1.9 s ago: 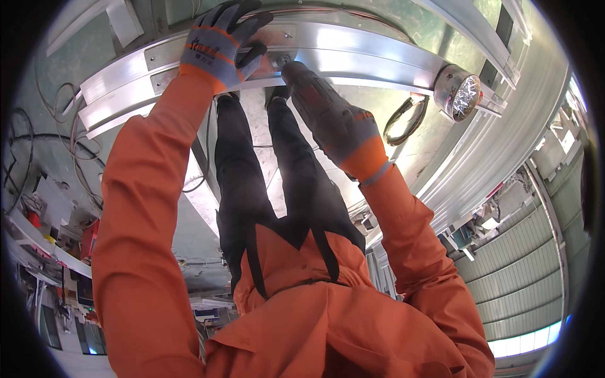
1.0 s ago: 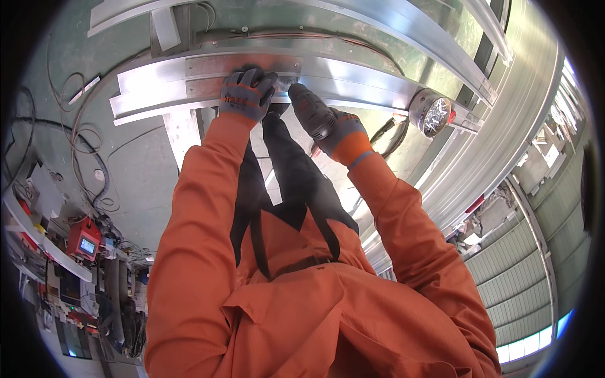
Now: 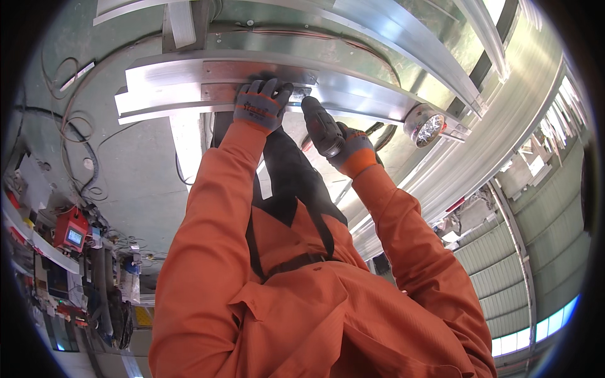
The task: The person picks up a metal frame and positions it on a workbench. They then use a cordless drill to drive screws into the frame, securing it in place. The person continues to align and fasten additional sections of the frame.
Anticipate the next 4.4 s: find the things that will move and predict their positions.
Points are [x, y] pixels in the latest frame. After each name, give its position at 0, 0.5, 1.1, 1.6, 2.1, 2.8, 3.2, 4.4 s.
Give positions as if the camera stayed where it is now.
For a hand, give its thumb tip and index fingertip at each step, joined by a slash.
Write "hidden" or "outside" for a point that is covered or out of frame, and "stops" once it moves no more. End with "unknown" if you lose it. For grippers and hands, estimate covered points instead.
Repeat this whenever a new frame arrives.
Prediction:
cordless drill: [322, 128] [325, 127] [323, 124] [313, 122] [386, 78] [381, 16] [368, 5] [366, 8]
left hand: [283, 102]/[290, 88] [283, 102]/[291, 88] [278, 100]/[286, 89] [276, 100]/[283, 87] [291, 50]/[292, 29] outside outside outside
right hand: [321, 148]/[332, 131] [326, 147]/[336, 127] [332, 145]/[337, 124] [330, 136]/[329, 117] [376, 96]/[378, 82] [368, 27]/[363, 18] [376, 25]/[377, 21] [378, 23]/[377, 18]

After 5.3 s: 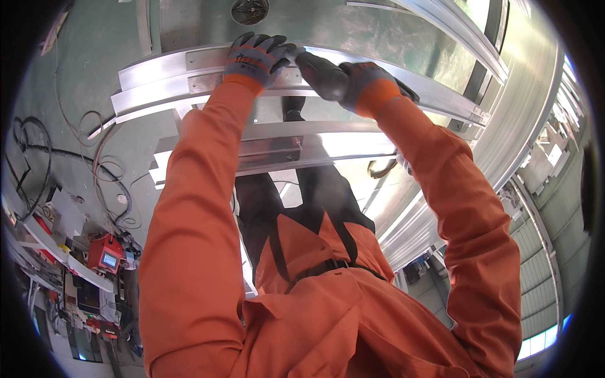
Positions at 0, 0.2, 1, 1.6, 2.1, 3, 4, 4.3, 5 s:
cordless drill: [323, 77] [322, 72] [355, 134] [337, 106] [312, 102] [311, 98] [308, 97] [307, 94] [273, 88]
left hand: [282, 62]/[288, 45] [280, 61]/[287, 44] [265, 77]/[267, 58] [268, 75]/[269, 60] [270, 77]/[270, 62] [270, 78]/[272, 66] [271, 79]/[271, 69] [267, 78]/[269, 70] [239, 82]/[238, 62]
right hand: [344, 85]/[343, 81] [339, 89]/[342, 83] [343, 146]/[348, 127] [319, 117]/[317, 106] [322, 119]/[322, 109] [325, 116]/[326, 108] [326, 109]/[328, 105] [326, 107]/[329, 102] [276, 99]/[281, 86]

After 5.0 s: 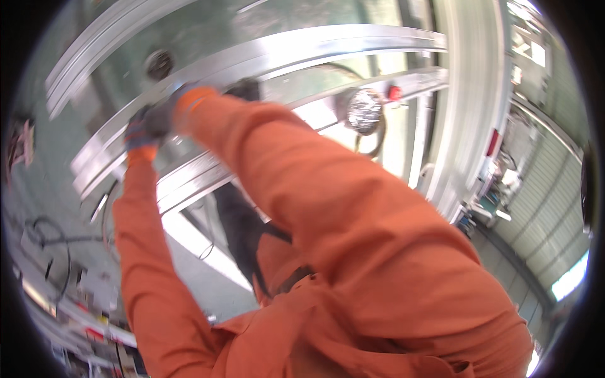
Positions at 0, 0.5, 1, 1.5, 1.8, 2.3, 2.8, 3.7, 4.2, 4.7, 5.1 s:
cordless drill: [165, 115] [171, 108] [260, 81] [276, 68] stops
bunch of silver rivets: hidden hidden hidden hidden hidden [373, 123] [308, 153] [254, 162] [228, 121] [184, 97] [179, 100]
left hand: [160, 122]/[154, 106] [162, 120]/[160, 103] [164, 118]/[162, 104] [159, 117]/[157, 103] [153, 118]/[149, 103] [170, 126]/[161, 112] [302, 170]/[294, 154] [232, 170]/[228, 174] [235, 166]/[228, 169] [235, 167]/[231, 171] [186, 134]/[188, 130]
right hand: [173, 123]/[180, 110] [177, 115]/[185, 106] [285, 92]/[274, 77] [290, 92]/[291, 64] [359, 120]/[370, 110] [372, 125]/[369, 121] [321, 153]/[317, 153] [262, 165]/[260, 162] [240, 120]/[235, 119] [192, 94]/[193, 93] [185, 101]/[185, 99]

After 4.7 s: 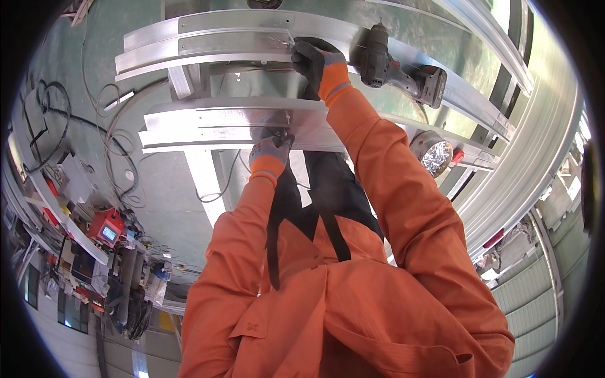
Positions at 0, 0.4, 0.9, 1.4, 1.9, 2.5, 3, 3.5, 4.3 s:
cordless drill: [389, 68] [389, 68] [389, 68] [389, 68] [380, 65] [303, 140] [239, 137] [227, 138] [217, 145]
left hand: [292, 137]/[282, 139] [267, 79]/[267, 76] [253, 15]/[253, 15] [269, 18]/[267, 15] [277, 28]/[253, 8] [196, 123]/[191, 101] [207, 120]/[209, 100] [207, 118]/[208, 106] [208, 122]/[210, 107]
right hand: [299, 44]/[297, 43] [284, 45]/[284, 44] [287, 49]/[292, 39] [408, 127]/[412, 116] [386, 75]/[385, 54] [307, 157]/[305, 140] [239, 151]/[243, 145] [233, 156]/[241, 154] [234, 160]/[245, 141]

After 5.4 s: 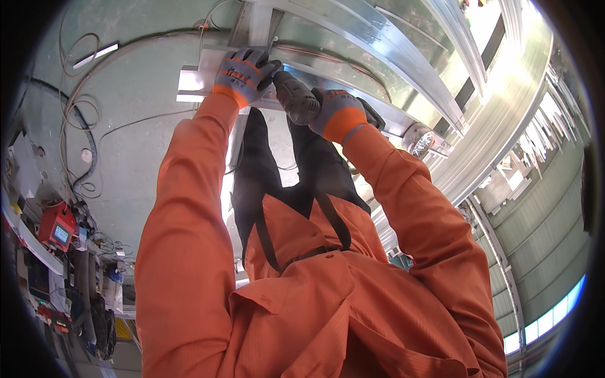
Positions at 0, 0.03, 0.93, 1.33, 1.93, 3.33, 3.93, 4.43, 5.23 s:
cordless drill: [298, 99] [298, 99] [286, 88] [284, 87] [289, 88] [283, 109] [273, 116] stops
left hand: [267, 79]/[274, 63] [267, 79]/[274, 64] [254, 72]/[259, 55] [249, 71]/[256, 53] [256, 70]/[259, 52] [252, 88]/[255, 76] [251, 91]/[254, 79] stops
right hand: [312, 114]/[317, 101] [312, 114]/[317, 101] [306, 105]/[312, 94] [302, 102]/[307, 88] [312, 101]/[315, 92] [286, 130]/[291, 122] [295, 131]/[297, 118] [295, 134]/[300, 119] [301, 130]/[302, 119]

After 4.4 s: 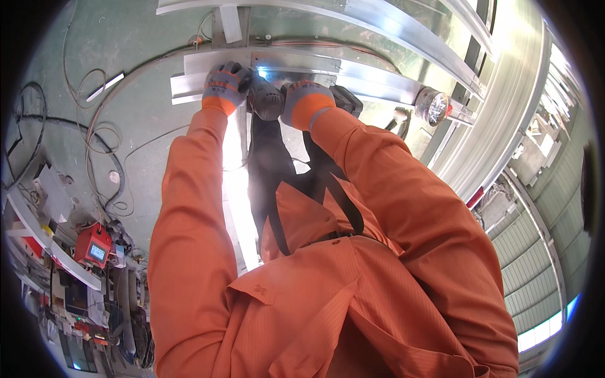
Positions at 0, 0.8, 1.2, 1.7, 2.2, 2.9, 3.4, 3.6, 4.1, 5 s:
cordless drill: [267, 98] [267, 99] [267, 93] [267, 89] [301, 80] outside outside outside outside outside
left hand: [245, 82]/[246, 73] [246, 84]/[247, 75] [248, 83]/[247, 73] [247, 83]/[249, 73] [247, 84]/[248, 72] outside outside outside outside outside
right hand: [288, 112]/[293, 98] [293, 107]/[295, 97] [290, 102]/[295, 94] [291, 93]/[293, 87] [313, 98]/[315, 89] outside outside outside outside outside

